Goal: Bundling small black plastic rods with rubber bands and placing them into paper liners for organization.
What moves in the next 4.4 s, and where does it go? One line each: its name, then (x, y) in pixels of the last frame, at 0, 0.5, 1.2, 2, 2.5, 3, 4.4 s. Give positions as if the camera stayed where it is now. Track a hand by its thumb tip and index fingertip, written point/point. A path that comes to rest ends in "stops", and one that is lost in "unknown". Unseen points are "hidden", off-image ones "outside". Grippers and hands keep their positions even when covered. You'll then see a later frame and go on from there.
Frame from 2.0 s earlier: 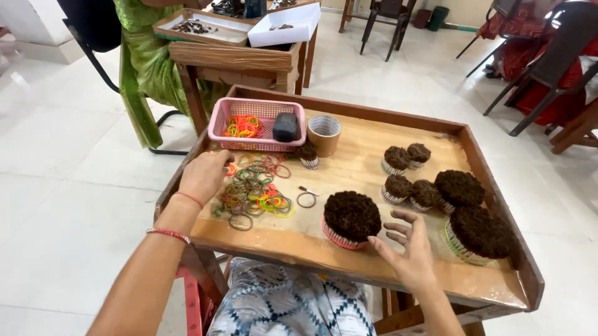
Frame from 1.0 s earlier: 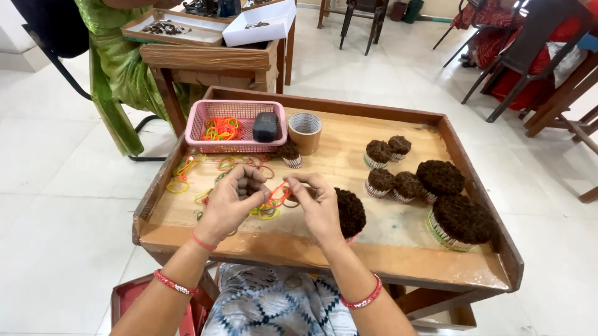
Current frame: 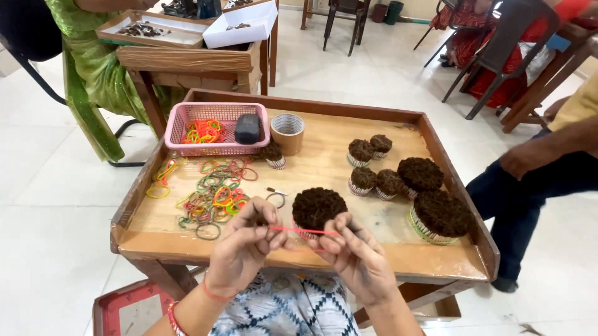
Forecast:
large bundle of black rods with white sides and brown top: (319, 213) (319, 213) (319, 213) (336, 190) (334, 207) (332, 236) (329, 238)
red rubber band: (304, 233) (320, 241) (321, 243) hidden hidden hidden hidden
left hand: (265, 231)/(271, 220) (280, 203)/(297, 180) (288, 214)/(292, 201) (265, 209)/(269, 207) (326, 248)/(297, 187) (332, 291)/(310, 202) (337, 274)/(309, 188)
right hand: (346, 230)/(338, 226) (350, 247)/(352, 192) (331, 250)/(355, 194) (319, 212)/(344, 163) (352, 202)/(328, 189) (372, 223)/(332, 202) (367, 239)/(327, 208)

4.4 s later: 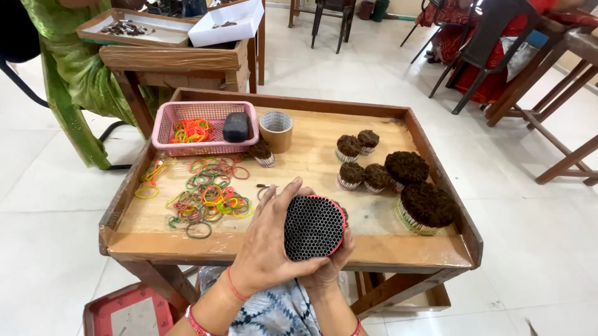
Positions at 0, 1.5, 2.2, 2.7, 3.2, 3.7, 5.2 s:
large bundle of black rods with white sides and brown top: (314, 227) (316, 232) (312, 236) (309, 239) (305, 241) (306, 242) (298, 238)
left hand: (324, 263)/(294, 180) (302, 271)/(280, 194) (300, 273)/(286, 190) (294, 281)/(290, 191) (298, 286)/(299, 192) (295, 280)/(298, 192) (295, 277)/(290, 193)
right hand: (353, 229)/(314, 200) (362, 230)/(311, 195) (356, 230)/(306, 203) (351, 225)/(294, 204) (345, 224)/(307, 207) (345, 222)/(304, 207) (338, 217)/(299, 208)

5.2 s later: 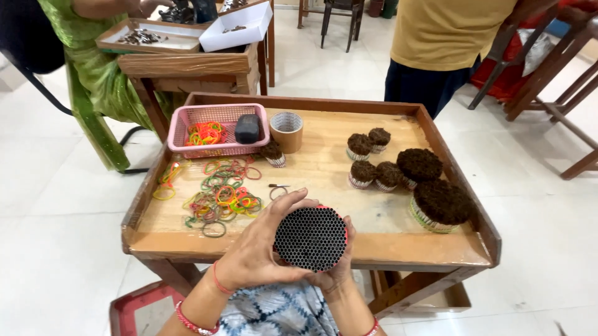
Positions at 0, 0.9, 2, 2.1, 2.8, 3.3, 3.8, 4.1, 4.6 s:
large bundle of black rods with white sides and brown top: (311, 239) (312, 233) (340, 201) (336, 191) (329, 200) (290, 202) (310, 195) (355, 189) (336, 229)
yellow rubber band: hidden hidden hidden hidden hidden (259, 186) (275, 206) (285, 207) (304, 208)
left hand: (309, 277)/(302, 194) (309, 279)/(300, 195) (281, 264)/(283, 253) (273, 267)/(277, 256) (248, 215)/(252, 210) (254, 175)/(257, 160) (271, 193)/(280, 180) (222, 178)/(226, 171) (291, 209)/(298, 206)
right hand: (351, 217)/(311, 209) (352, 213)/(310, 205) (322, 218)/(335, 176) (319, 211)/(335, 170) (309, 216)/(327, 179) (313, 196)/(275, 175) (349, 175)/(298, 168) (395, 177)/(346, 163) (382, 212)/(317, 196)

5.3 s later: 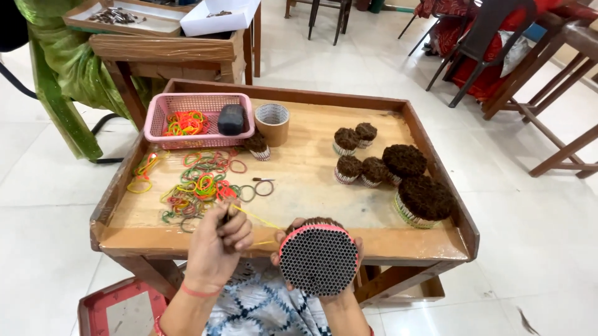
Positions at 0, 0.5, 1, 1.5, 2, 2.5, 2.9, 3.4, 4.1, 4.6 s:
large bundle of black rods with white sides and brown top: (318, 258) (326, 232) (322, 240) (326, 232) (391, 205) (331, 244) (320, 243) (307, 252) (320, 184) (312, 184)
yellow rubber band: (259, 224) (301, 230) (324, 272) (332, 266) (319, 254) (246, 239) (288, 246) (294, 241) hidden hidden
left hand: (224, 205)/(228, 223) (304, 269)/(303, 208) (319, 279)/(295, 203) (331, 284)/(320, 274) (240, 332)/(241, 324) (252, 228)/(235, 175) (313, 285)/(289, 201) (294, 243)/(298, 206) (269, 257)/(272, 258) (244, 238)/(245, 239)
right hand: (362, 238)/(295, 221) (357, 232)/(323, 199) (363, 236)/(323, 205) (370, 227)/(331, 210) (430, 210)/(402, 182) (381, 262)/(334, 198) (312, 302)/(342, 199) (289, 291)/(304, 226) (302, 214)/(311, 161) (295, 195)/(316, 153)

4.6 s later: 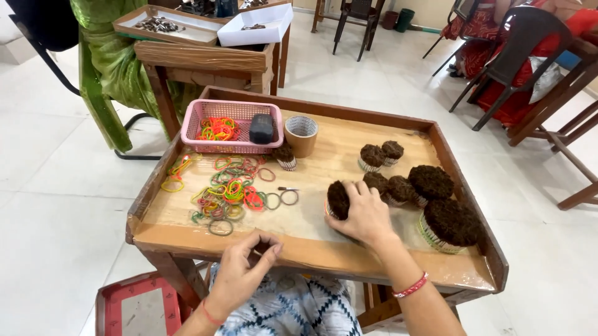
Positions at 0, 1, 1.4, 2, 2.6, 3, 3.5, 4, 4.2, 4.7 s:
large bundle of black rods with white sides and brown top: (344, 203) (301, 211) (300, 201) (329, 231) (340, 227) (333, 242) (350, 233) (389, 232) (351, 248) (343, 250)
red rubber band: hidden (257, 174) (247, 176) (281, 207) (301, 226) (340, 246) (347, 266) (302, 252) (265, 250) (316, 251)
small clump of orange rubber bands: (253, 198) (255, 180) (247, 180) (292, 183) stops
left hand: (276, 249)/(276, 249) (257, 166)/(256, 162) (242, 174)/(244, 170) (261, 205)/(269, 204) (310, 262)/(304, 200) (336, 283)/(329, 199) (345, 282)/(341, 267) (206, 264)/(216, 244) (243, 222)/(233, 185) (333, 293)/(310, 213)
right hand: (327, 212)/(350, 173) (319, 204)/(300, 192) (308, 198)/(297, 187) (373, 219)/(311, 199) (356, 230)/(340, 218) (356, 243)/(330, 224) (387, 239)/(350, 215) (433, 244)/(392, 203) (401, 269)/(343, 210) (320, 310)/(363, 213)

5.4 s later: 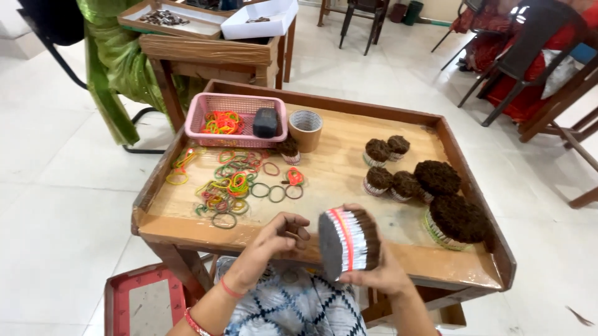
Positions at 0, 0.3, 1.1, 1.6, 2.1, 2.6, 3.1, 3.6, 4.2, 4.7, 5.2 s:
large bundle of black rods with white sides and brown top: (349, 243) (341, 194) (337, 209) (348, 270) (355, 253) (350, 263) (365, 247) (424, 228) (363, 242) (334, 265) (357, 236)
yellow rubber band: hidden (168, 181) (212, 184) (308, 233) (324, 246) (357, 263) (350, 276) (344, 265) (319, 257) (320, 254) hidden
left hand: (289, 237)/(306, 227) (296, 265)/(297, 263) (223, 186)/(221, 173) (286, 230)/(294, 232) (322, 280)/(321, 228) (347, 309)/(346, 220) (356, 299)/(350, 286) (222, 305)/(239, 310) (336, 299)/(307, 206) (327, 279)/(318, 217) (300, 230)/(302, 233)
right hand: (342, 279)/(346, 207) (327, 228)/(332, 166) (333, 215)/(327, 182) (395, 269)/(338, 228) (369, 267)/(362, 224) (356, 280)/(353, 229) (403, 256)/(380, 227) (466, 236)/(437, 203) (387, 262)/(383, 208) (312, 309)/(339, 238) (345, 273)/(357, 194)

